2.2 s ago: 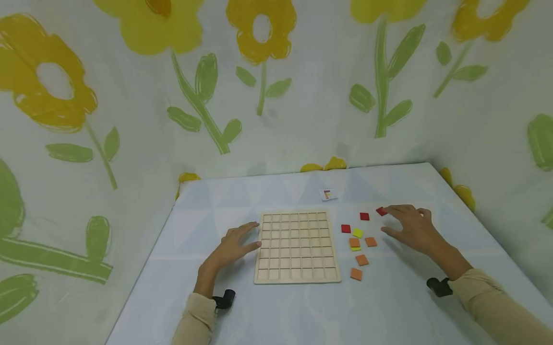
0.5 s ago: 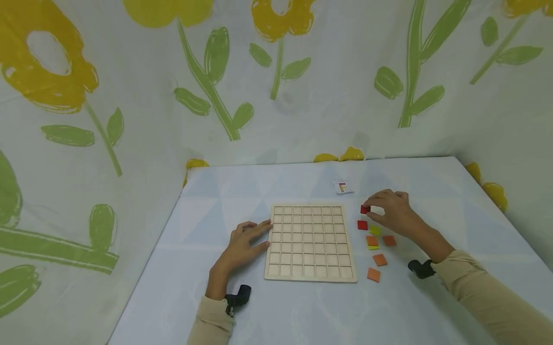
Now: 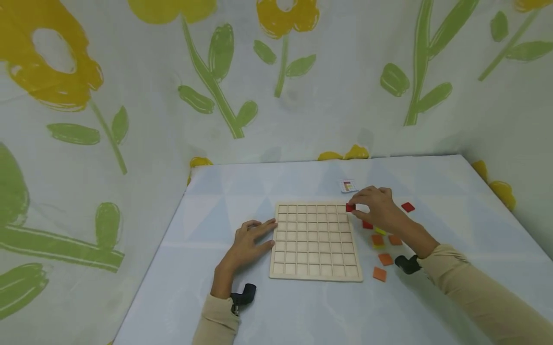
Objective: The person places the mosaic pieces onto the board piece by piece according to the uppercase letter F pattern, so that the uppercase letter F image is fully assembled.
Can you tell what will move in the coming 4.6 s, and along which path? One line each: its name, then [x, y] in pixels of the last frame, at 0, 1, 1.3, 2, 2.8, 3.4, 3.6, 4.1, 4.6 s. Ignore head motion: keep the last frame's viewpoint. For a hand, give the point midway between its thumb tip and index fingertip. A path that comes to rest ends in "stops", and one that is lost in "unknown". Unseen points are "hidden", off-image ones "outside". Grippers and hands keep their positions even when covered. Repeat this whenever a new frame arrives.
red square tile: [351, 207] [310, 210] [303, 212] [299, 215] stops
right hand: [350, 211] [308, 214] [301, 216] [297, 219] [301, 219] [344, 212] [360, 210] [387, 208] [403, 206]

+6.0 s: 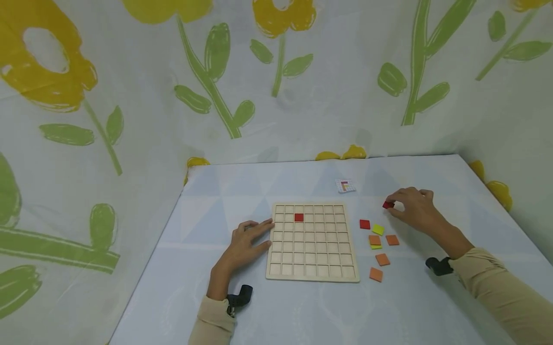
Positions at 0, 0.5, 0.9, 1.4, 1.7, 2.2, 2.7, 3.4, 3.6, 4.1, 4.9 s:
red square tile: [388, 204] [376, 204] [363, 206] [347, 208] [336, 209] [322, 212] [313, 215] stops
right hand: [387, 208] [376, 208] [363, 210] [347, 212] [334, 214] [321, 217] [311, 219] [307, 221] [307, 221] [307, 220] [331, 217]

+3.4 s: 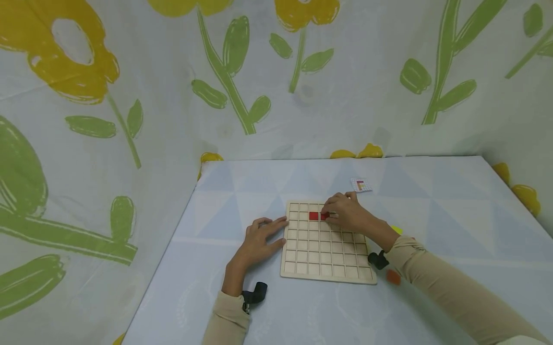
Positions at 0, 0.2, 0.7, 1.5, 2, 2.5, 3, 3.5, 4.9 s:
red square tile: [382, 225] [382, 225] [382, 225] [382, 225] [382, 225] [382, 225] [382, 224] [381, 222] [362, 215]
right hand: [323, 220] [323, 220] [323, 219] [348, 217] [372, 220] [382, 225] [383, 227] [382, 227] [362, 219]

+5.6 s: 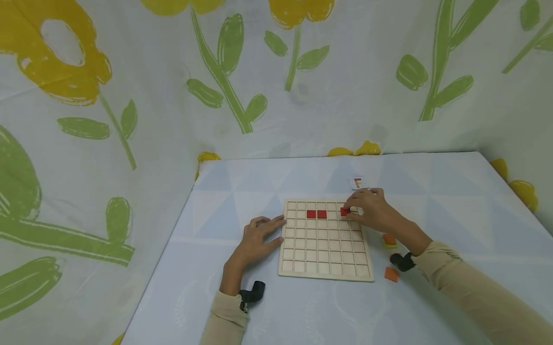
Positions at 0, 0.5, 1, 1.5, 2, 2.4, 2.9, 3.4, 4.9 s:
red square tile: [345, 211] [338, 212] [332, 213] stops
right hand: [345, 216] [338, 216] [332, 216] [331, 218] [332, 217] [346, 214] [362, 220] [379, 227] [386, 239]

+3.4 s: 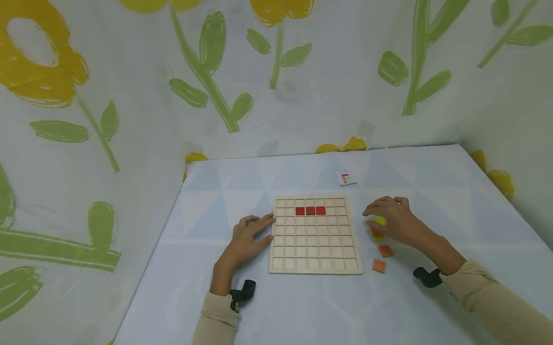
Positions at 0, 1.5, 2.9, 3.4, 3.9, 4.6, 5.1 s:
orange square tile: [378, 233] [373, 228] [334, 215] [319, 216] [307, 217] [299, 219] [299, 219]
right hand: [365, 222] [372, 233] [332, 220] [318, 221] [304, 222] [297, 224] [298, 224]

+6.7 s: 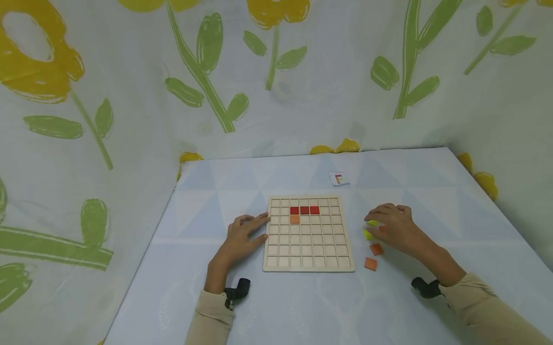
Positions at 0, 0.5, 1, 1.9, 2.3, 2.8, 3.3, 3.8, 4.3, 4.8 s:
orange square tile: [384, 230] [384, 230] [386, 230] [366, 222] [350, 220] [332, 220] [313, 223] [300, 226] [295, 227] [294, 227]
right hand: [367, 228] [380, 229] [384, 232] [364, 226] [348, 224] [330, 226] [310, 229] [296, 230] [292, 230] [292, 231]

